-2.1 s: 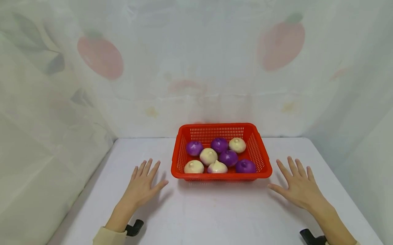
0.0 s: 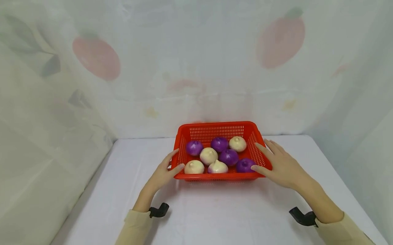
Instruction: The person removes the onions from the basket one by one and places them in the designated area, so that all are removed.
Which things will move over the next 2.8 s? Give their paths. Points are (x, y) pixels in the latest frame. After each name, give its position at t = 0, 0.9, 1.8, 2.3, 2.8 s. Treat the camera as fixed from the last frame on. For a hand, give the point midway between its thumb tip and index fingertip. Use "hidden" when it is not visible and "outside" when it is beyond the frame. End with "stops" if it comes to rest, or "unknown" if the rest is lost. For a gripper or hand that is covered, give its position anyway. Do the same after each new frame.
right hand: (251, 156) (236, 148) (222, 152) (221, 158) (219, 162)

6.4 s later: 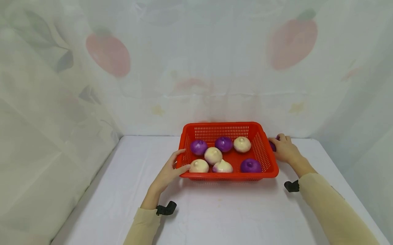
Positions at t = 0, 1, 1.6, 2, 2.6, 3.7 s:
right hand: (266, 146) (271, 138) (267, 132) (259, 131) (243, 139) (217, 147)

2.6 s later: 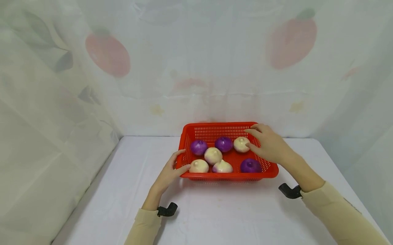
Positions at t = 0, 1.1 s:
right hand: (243, 139) (217, 146)

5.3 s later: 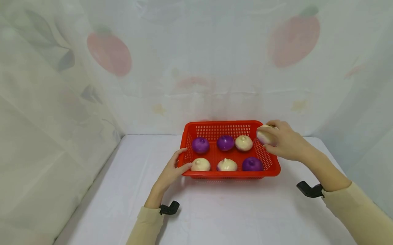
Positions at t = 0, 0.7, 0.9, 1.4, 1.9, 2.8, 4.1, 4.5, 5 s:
white onion: (266, 135) (290, 131) (293, 133) (299, 138) (298, 145) (300, 146) stops
right hand: (260, 139) (282, 132) (285, 133) (292, 137) (291, 146) (291, 136) (260, 137) (248, 139) (241, 138)

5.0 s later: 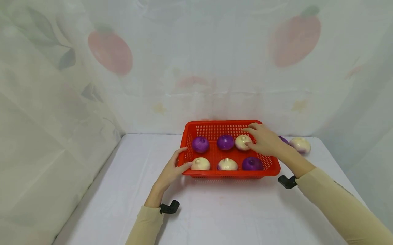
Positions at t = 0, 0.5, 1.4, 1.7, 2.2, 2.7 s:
right hand: (241, 137) (238, 143) (235, 148) stops

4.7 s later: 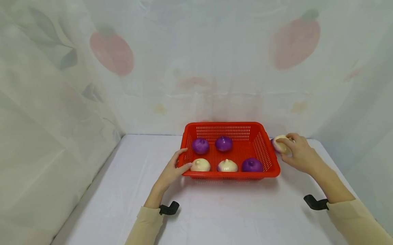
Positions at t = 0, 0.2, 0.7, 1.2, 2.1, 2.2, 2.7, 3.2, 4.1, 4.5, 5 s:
white onion: (282, 144) (283, 148) (283, 157) (283, 160) stops
purple onion: (252, 166) (252, 166) (252, 166) (252, 166) (252, 166) (252, 166) (252, 166) (252, 166) (249, 163) (247, 160) (245, 158)
right hand: (278, 149) (278, 153) (277, 162) (275, 165) (273, 149) (270, 148) (259, 151) (249, 156) (243, 163) (239, 161) (236, 161)

